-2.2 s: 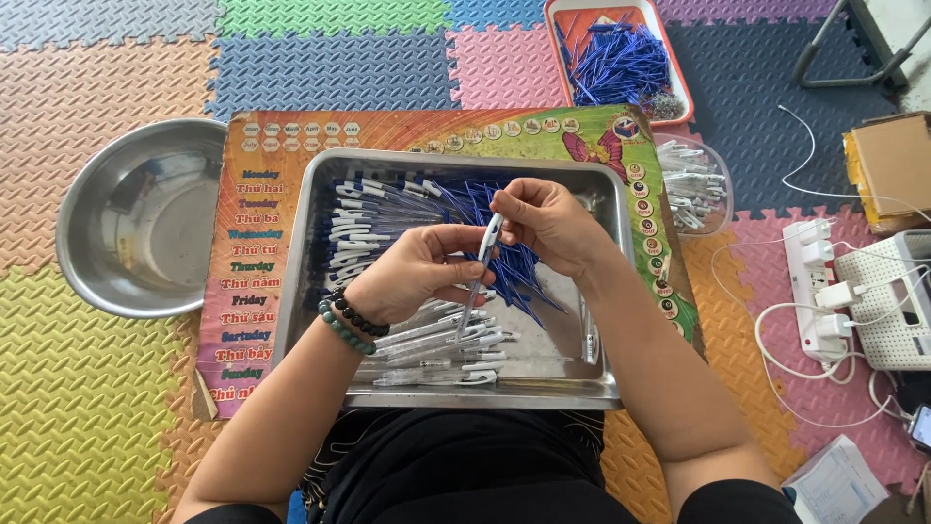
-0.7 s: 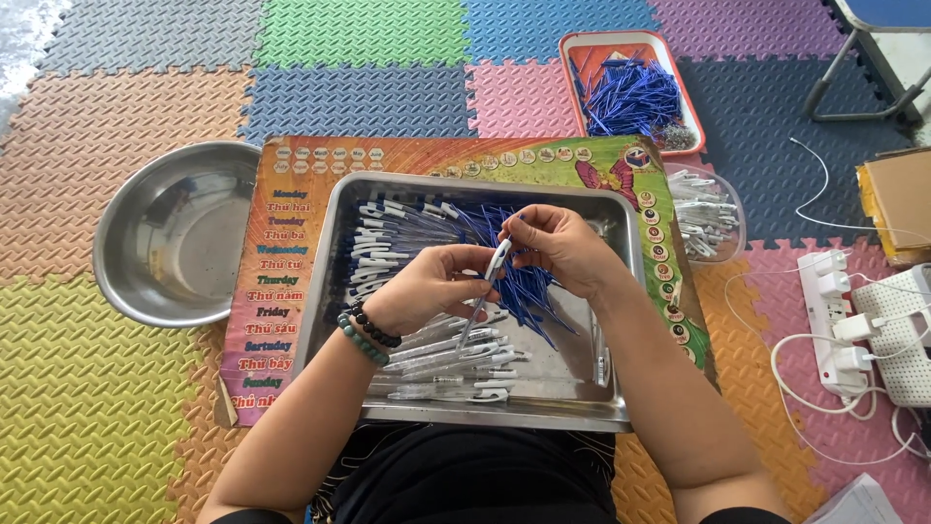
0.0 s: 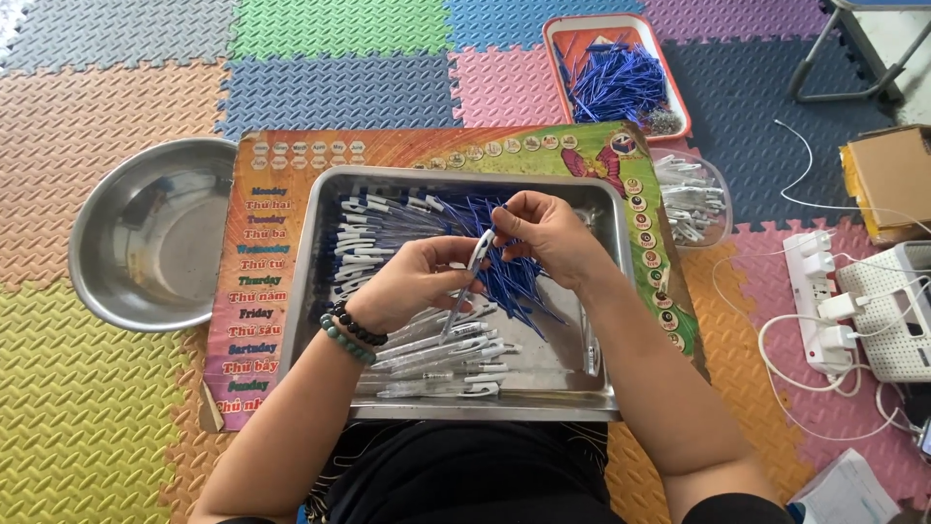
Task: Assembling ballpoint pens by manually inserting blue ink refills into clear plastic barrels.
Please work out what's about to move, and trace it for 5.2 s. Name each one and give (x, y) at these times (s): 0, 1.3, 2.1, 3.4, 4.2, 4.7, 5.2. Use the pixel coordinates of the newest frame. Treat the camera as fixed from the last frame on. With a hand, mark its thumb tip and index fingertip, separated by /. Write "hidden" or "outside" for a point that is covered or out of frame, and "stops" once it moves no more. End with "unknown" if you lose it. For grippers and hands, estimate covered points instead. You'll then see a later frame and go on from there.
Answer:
clear pen barrel with white clip: (467, 282) (443, 247) (447, 287) hidden hidden hidden hidden
blue ink refill: hidden hidden (522, 178) (574, 152) (531, 169) (557, 159) (533, 180)
left hand: (468, 278)/(482, 245) (444, 234)/(460, 229) (454, 267)/(462, 218) (413, 277)/(414, 271) (385, 287)/(381, 281) (372, 265)/(371, 252) (414, 206)/(414, 189)
right hand: (496, 209)/(500, 219) (480, 214)/(454, 227) (509, 197)/(502, 188) (552, 170)/(555, 180) (516, 195)/(519, 200) (542, 176)/(534, 181) (499, 202)/(505, 196)

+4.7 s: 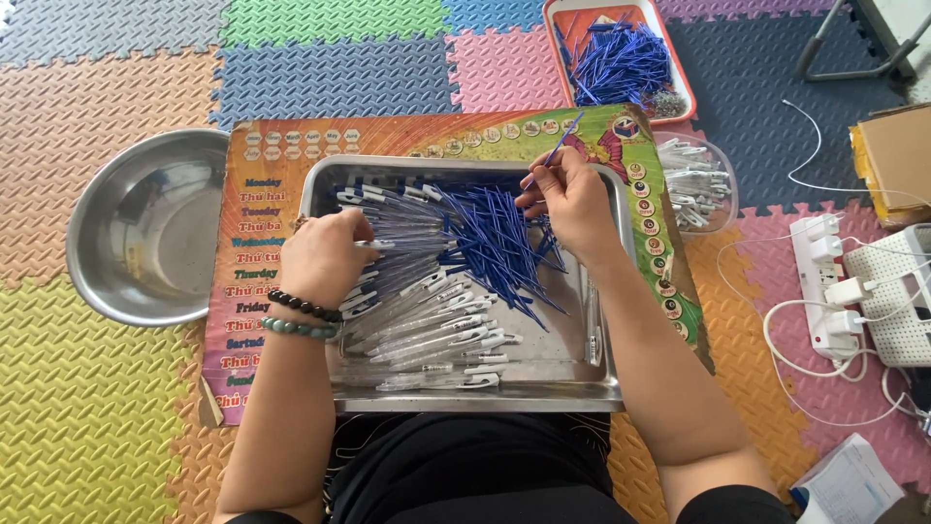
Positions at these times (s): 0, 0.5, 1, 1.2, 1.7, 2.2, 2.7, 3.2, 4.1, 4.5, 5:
clear pen barrel with white clip: hidden (427, 235) (454, 259) (457, 254) (459, 250) (458, 249) (456, 249) (471, 268) (470, 271) (468, 273) (451, 271)
blue ink refill: (557, 147) (532, 169) (506, 179) (517, 179) (514, 194) (503, 205) (503, 216) (539, 192) (556, 190) (566, 184) hidden
blue pen plunger: hidden hidden hidden (463, 188) (457, 181) (453, 178) (452, 180) (466, 191) (489, 211) (497, 199) hidden
left hand: (370, 257)/(368, 244) (410, 196)/(411, 179) (458, 242)/(459, 201) (459, 249)/(456, 192) (461, 243)/(454, 187) (458, 240)/(449, 184) (458, 238)/(453, 193) (474, 265)/(481, 237) (473, 270)/(482, 239) (473, 274)/(481, 246) (462, 258)/(457, 216)
right hand: (541, 165)/(533, 170) (498, 192)/(503, 185) (471, 211)/(479, 203) (480, 202)/(489, 197) (472, 212)/(481, 208) (465, 219)/(473, 214) (464, 222)/(462, 219) (486, 194)/(492, 208) (495, 199)/(494, 200) (508, 179)/(498, 169) (490, 209)/(496, 188)

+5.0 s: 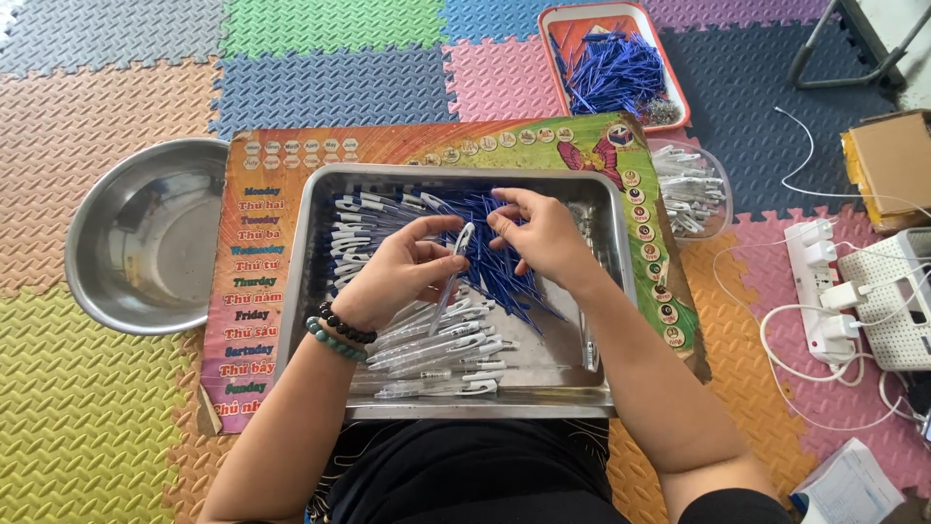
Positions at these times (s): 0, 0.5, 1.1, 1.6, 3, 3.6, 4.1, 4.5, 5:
clear pen barrel with white clip: (451, 277) (455, 269) (450, 288) (446, 302) hidden hidden hidden hidden hidden
clear pen barrel with white clip: hidden hidden hidden hidden hidden (440, 217) (412, 218) (415, 231) (416, 237)
blue ink refill: hidden hidden (475, 218) (526, 175) (506, 179) (453, 213) (449, 231) (465, 213) (469, 208)
left hand: (462, 264)/(456, 222) (456, 245)/(463, 239) (455, 252)/(462, 239) (458, 276)/(467, 237) (403, 247)/(406, 235) (426, 244)/(427, 219) (407, 204)/(382, 193) (412, 200)/(399, 173) (417, 201)/(408, 187)
right hand: (489, 215)/(495, 195) (475, 219)/(450, 231) (480, 224)/(466, 223) (524, 180)/(518, 180) (501, 202)/(501, 201) (471, 220)/(475, 216) (448, 253)/(456, 248) (458, 235)/(469, 235) (462, 231)/(472, 231)

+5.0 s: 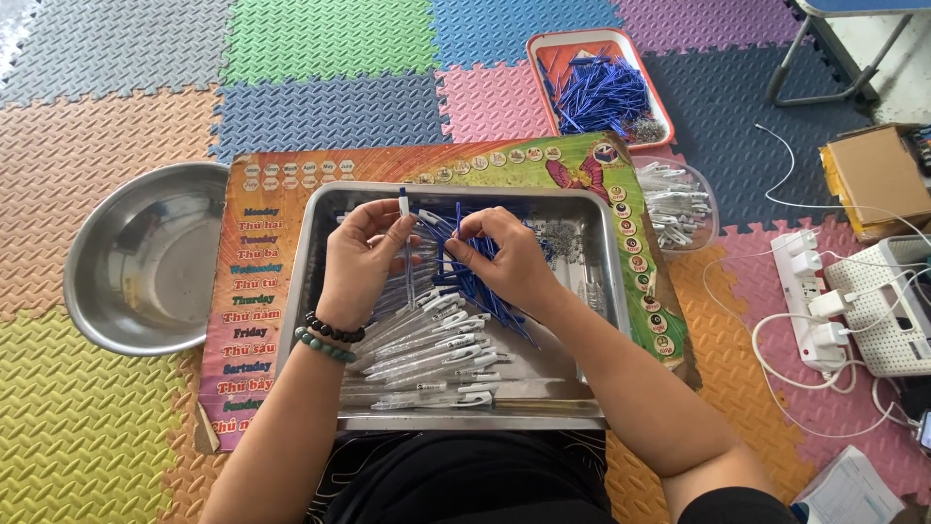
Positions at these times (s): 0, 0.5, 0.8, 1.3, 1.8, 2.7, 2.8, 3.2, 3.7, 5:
clear pen barrel with white clip: (407, 252) (414, 255) (420, 259) (435, 266) (438, 268) (442, 272) (443, 271) (442, 271) (443, 270) (452, 292)
blue ink refill: (458, 223) (459, 223) (479, 208) (483, 208) (487, 207) (490, 220) (489, 219) (485, 226) (488, 231) (517, 213)
left hand: (407, 217)/(399, 203) (413, 225)/(408, 207) (419, 232)/(417, 212) (433, 243)/(434, 219) (439, 252)/(437, 222) (439, 261)/(438, 224) (441, 260)/(438, 224) (441, 259)/(437, 225) (439, 257)/(436, 224) (453, 288)/(461, 249)
right hand: (452, 244)/(461, 245) (454, 243)/(460, 241) (460, 229)/(462, 226) (463, 225)/(461, 220) (464, 226)/(464, 216) (455, 241)/(463, 230) (452, 245)/(461, 231) (451, 249)/(459, 234) (446, 246)/(456, 238) (473, 219)/(471, 224)

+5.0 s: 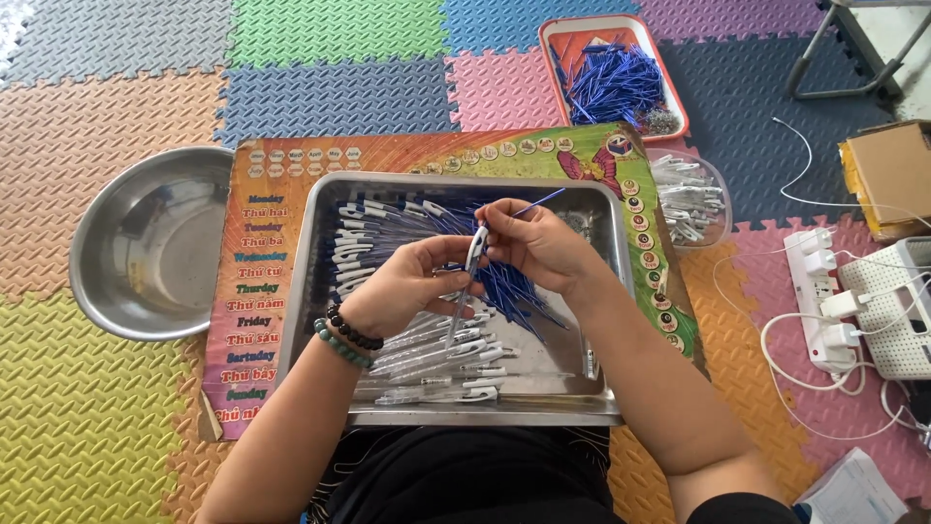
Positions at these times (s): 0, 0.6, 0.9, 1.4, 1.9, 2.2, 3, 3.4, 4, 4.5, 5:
clear pen barrel with white clip: (465, 284) (461, 293) (449, 281) (436, 295) hidden hidden hidden hidden hidden hidden hidden
clear pen barrel with white clip: hidden hidden hidden hidden hidden hidden hidden hidden (428, 230) (460, 262) (467, 252)
blue ink refill: (534, 205) (530, 208) (507, 223) (528, 214) (587, 191) hidden hidden hidden hidden hidden hidden
blue ink refill: hidden hidden hidden (489, 215) (576, 174) (589, 170) (553, 179) (536, 190) (535, 180) (525, 195) (517, 204)
left hand: (467, 279)/(476, 241) (461, 275)/(474, 227) (446, 251)/(464, 231) (449, 260)/(466, 244) (448, 331)/(452, 318) (391, 247)/(395, 237) (332, 315)/(336, 319) (345, 332)/(343, 322) (393, 185)/(398, 166) (453, 228)/(460, 207) (467, 258)/(463, 202)
right hand: (489, 211)/(486, 216) (487, 218)/(491, 213) (477, 215)/(457, 239) (493, 211)/(482, 216) (567, 184)/(572, 192) (580, 189)/(586, 193) (528, 203)/(537, 210) (514, 212)/(514, 216) (509, 201)/(509, 197) (484, 222)/(488, 214) (471, 228)/(477, 219)

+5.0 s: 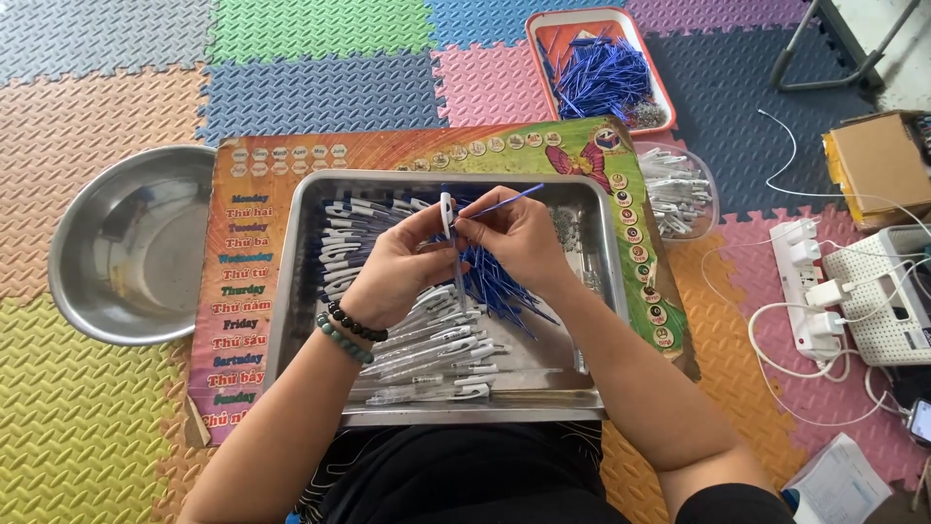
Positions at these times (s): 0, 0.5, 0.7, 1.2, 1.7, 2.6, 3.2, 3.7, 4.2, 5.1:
clear pen barrel with white clip: (454, 252) (456, 253) (453, 253) (464, 275) (461, 288) (455, 291) (464, 304) (457, 300) (458, 294) (351, 345)
blue ink refill: (503, 202) (493, 223) (498, 221) (533, 191) (559, 188) (509, 221) (646, 163) hidden hidden hidden
blue pen plunger: hidden (440, 187) (438, 188) (467, 194) (496, 200) hidden hidden hidden hidden hidden
left hand: (454, 258)/(449, 201) (457, 253)/(448, 200) (453, 253)/(447, 201) (464, 277)/(472, 226) (460, 288)/(476, 239) (456, 261)/(468, 236) (468, 277)/(476, 225) (462, 268)/(470, 227) (461, 264)/(472, 225) (342, 357)/(369, 295)
right hand: (457, 228)/(463, 218) (454, 234)/(456, 225) (455, 231)/(453, 222) (478, 200)/(482, 211) (510, 178)/(496, 174) (466, 211)/(455, 237) (587, 151)/(581, 168) (871, 214)/(866, 218) (907, 229)/(909, 234) (798, 296)/(802, 296)

